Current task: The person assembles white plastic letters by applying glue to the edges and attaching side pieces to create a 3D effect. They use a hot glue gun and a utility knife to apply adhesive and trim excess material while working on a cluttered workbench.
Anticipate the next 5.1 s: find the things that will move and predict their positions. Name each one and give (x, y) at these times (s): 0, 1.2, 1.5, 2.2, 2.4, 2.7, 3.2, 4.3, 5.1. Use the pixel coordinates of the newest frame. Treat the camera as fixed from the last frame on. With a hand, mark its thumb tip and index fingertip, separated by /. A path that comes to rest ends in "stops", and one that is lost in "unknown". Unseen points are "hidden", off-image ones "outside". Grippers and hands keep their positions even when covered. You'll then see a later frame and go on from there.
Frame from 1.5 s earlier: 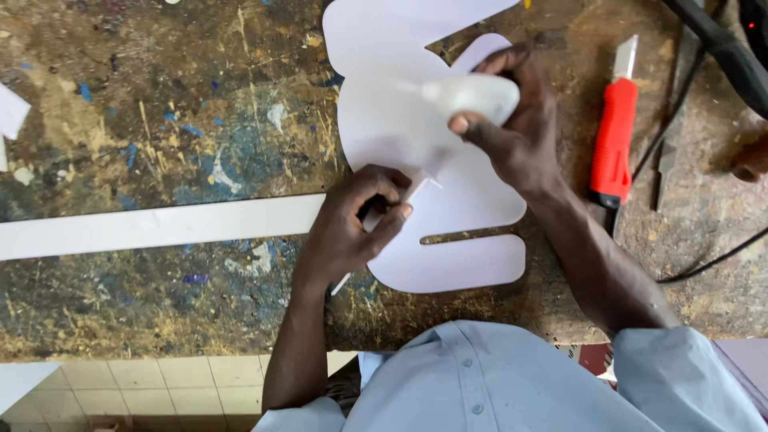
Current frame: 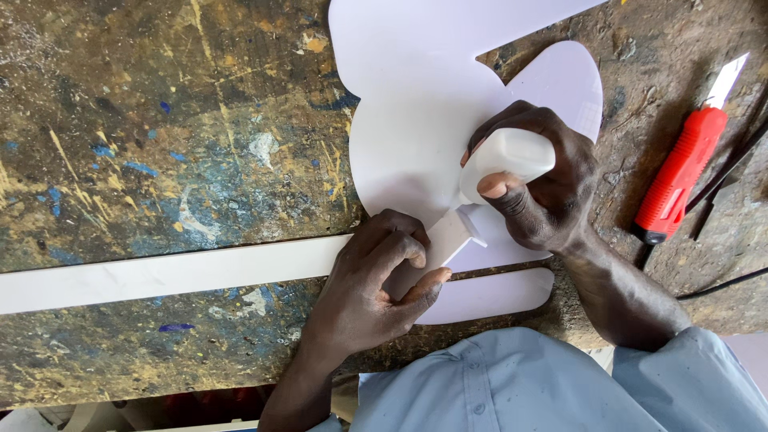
white glue bottle: (506, 162) (531, 148) (527, 150) (540, 89) (534, 93) (672, 84) (639, 57) stops
bent white plastic strip: (422, 262) (425, 258) (426, 257) (416, 311) (408, 291) (399, 284) (399, 282) (403, 309) (386, 290)
brown spray bottle: outside outside outside outside outside outside outside outside (554, 167)
left hand: (442, 272)/(411, 268) (443, 271)/(412, 269) (442, 270)/(413, 269) (450, 290)/(426, 281) (435, 265)/(419, 260) (426, 256)/(415, 247) (428, 257)/(416, 240) (441, 286)/(426, 271) (423, 266)/(415, 249)
right hand: (489, 177)/(481, 149) (510, 160)/(512, 131) (508, 158)/(507, 133) (526, 112)/(575, 73) (518, 121)/(573, 54) (639, 105)/(712, 59) (737, 127)/outside outside (607, 193)/(541, 200)

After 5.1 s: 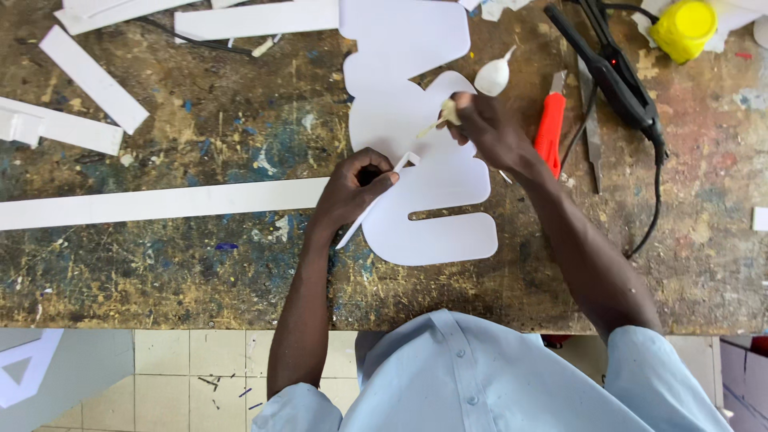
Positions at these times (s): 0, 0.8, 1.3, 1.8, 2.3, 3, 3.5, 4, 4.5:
brown spray bottle: (458, 120) (442, 144) (440, 148) (489, 111) (532, 76) stops
black hair straightener: (616, 78) (616, 78) (616, 78) (616, 78) (616, 78) (616, 73) (682, 80) (711, 120) (531, 154)
left hand: (393, 179)/(390, 174) (391, 175)/(389, 164) (392, 174)/(385, 142) (394, 175)/(387, 144) (402, 178)/(401, 159) (400, 179)/(400, 164) (404, 180)/(405, 169) (398, 174)/(398, 168) (394, 178)/(399, 169)
right hand: (461, 95)/(450, 129) (438, 106)/(433, 147) (430, 109)/(430, 153) (511, 77)/(485, 103) (565, 68)/(562, 37) (626, 108)/(662, 96) (678, 111)/(729, 80) outside (515, 185)/(554, 121)

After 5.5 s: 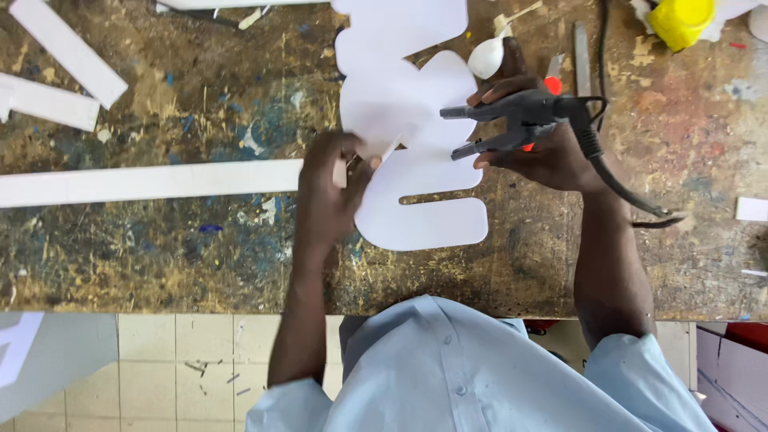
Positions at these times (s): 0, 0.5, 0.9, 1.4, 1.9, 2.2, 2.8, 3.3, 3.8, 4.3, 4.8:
white glue bottle: (486, 58) (486, 58) (490, 58) (512, 82) (534, 106) stops
white plastic letter cutout: (406, 106) (402, 102) (384, 117) (463, 104) (445, 92) stops
bent white plastic strip: (379, 162) (362, 184) (309, 176) (372, 142) (366, 141) (360, 148) (365, 140) (361, 134) stops
black hair straightener: (522, 118) (604, 88) (627, 79) (599, 77) (481, 85) (479, 121) (460, 126) (454, 121) (458, 172) stops
left hand: (380, 166)/(370, 155) (475, 177)/(464, 132) (420, 206)/(428, 165) (435, 187)/(440, 182) (392, 149)/(403, 133) (392, 151)/(404, 137) (380, 150)/(402, 131) (379, 142)/(400, 123) (373, 141)/(396, 128) stops
right hand: (481, 167)/(491, 100) (530, 118)/(584, 54) (539, 119)/(608, 46) (505, 136)/(553, 46) (421, 143)/(426, 100) (433, 164)/(437, 99) (407, 150)/(431, 92) (407, 148)/(425, 88) (403, 169)/(430, 130) (412, 180)/(437, 138) (411, 174)/(435, 138)

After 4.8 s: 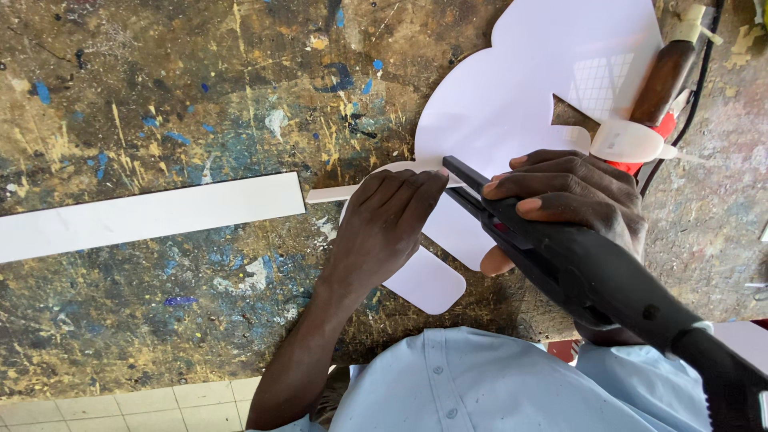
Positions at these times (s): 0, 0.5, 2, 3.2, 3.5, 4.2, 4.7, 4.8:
bent white plastic strip: (382, 187) (382, 185) (378, 185) (428, 172) (435, 181) (457, 246) (470, 247) (475, 249)
black hair straightener: (574, 264) (569, 265) (584, 206) (588, 20) (605, 19) outside outside outside
left hand: (409, 194)/(442, 176) (418, 190)/(442, 176) (418, 190)/(442, 168) (416, 180)/(424, 161) (428, 201)/(437, 177) (467, 221)/(461, 162) (481, 219)/(470, 166) (484, 218)/(469, 168)
right hand: (476, 257)/(525, 203) (475, 259)/(521, 204) (487, 232)/(519, 165) (465, 166)/(491, 91) (470, 163)/(495, 62) outside (545, 23)/outside (544, 22)/outside

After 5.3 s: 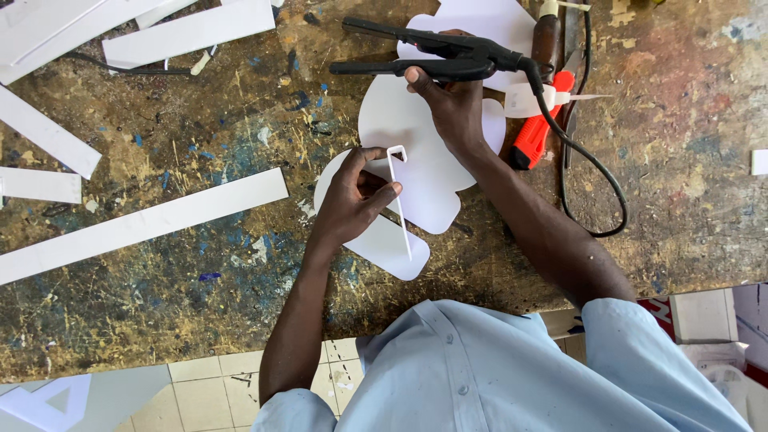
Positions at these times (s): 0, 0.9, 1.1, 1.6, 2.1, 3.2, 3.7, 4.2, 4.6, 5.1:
white glue bottle: (530, 101) (530, 101) (535, 104) (533, 120) (516, 153) (512, 157) (468, 54) outside outside outside
white plastic letter cutout: (422, 125) (424, 108) (425, 110) (414, 119) (409, 138) (405, 147) stops
bent white plastic strip: (400, 204) (395, 205) (393, 204) (356, 195) (333, 185) stops
black hair straightener: (456, 58) (466, 83) (466, 83) (466, 83) (466, 83) (466, 83) (466, 83) (466, 83) (479, 130) (485, 115)
left hand: (397, 186)/(388, 158) (389, 179)/(385, 157) (390, 178)/(385, 155) (368, 165)/(370, 139) (345, 155)/(350, 132) (342, 156)/(348, 135) (340, 153)/(348, 134) (338, 155)/(347, 136) (341, 156)/(347, 134) (341, 155)/(336, 145)
right hand: (408, 70)/(434, 43) (418, 162)/(405, 134) (408, 166)/(401, 131) (397, 157)/(386, 139) (366, 168)/(359, 135) (506, 176)/(520, 161) (455, 72)/(464, 37) outside (505, 98)/(516, 41) (505, 136)/(525, 102)

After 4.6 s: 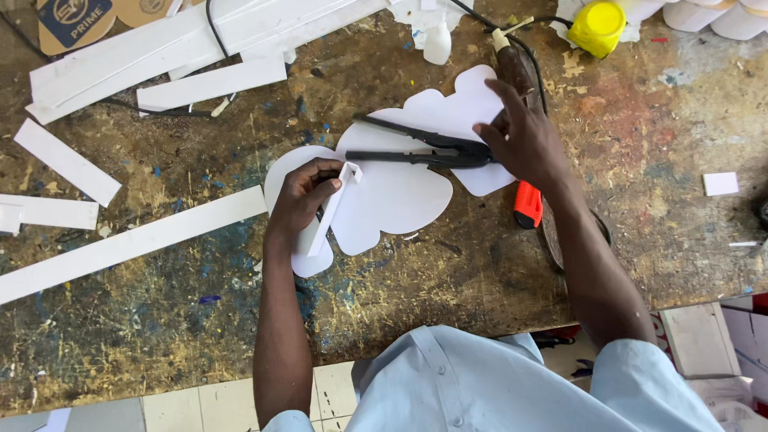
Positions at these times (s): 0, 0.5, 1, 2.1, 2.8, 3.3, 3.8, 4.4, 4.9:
bent white plastic strip: (330, 209) (330, 208) (326, 205) (328, 211) (328, 211) (328, 211) (321, 210) (368, 178) (365, 221)
black hair straightener: (456, 150) (461, 141) (456, 115) (381, 139) (398, 150) (435, 164) (438, 92) (403, 125) (375, 108)
red utility knife: (530, 194) (530, 194) (530, 194) (530, 194) (565, 126) (546, 129) stops
left hand: (340, 182)/(346, 165) (340, 182)/(336, 174) (334, 173)/(328, 163) (406, 170)/(442, 158) (416, 190)/(446, 174) (470, 208)/(497, 202) (326, 171)/(332, 169) (362, 182)/(370, 169) (370, 202)/(377, 188)
right hand: (480, 133)/(485, 87) (484, 165)/(498, 137) (478, 128)/(493, 114) (524, 130)/(517, 132) (475, 161)/(476, 153) (398, 170)/(421, 127) (411, 112)/(415, 78) (427, 160)/(425, 175) (413, 164)/(407, 175)

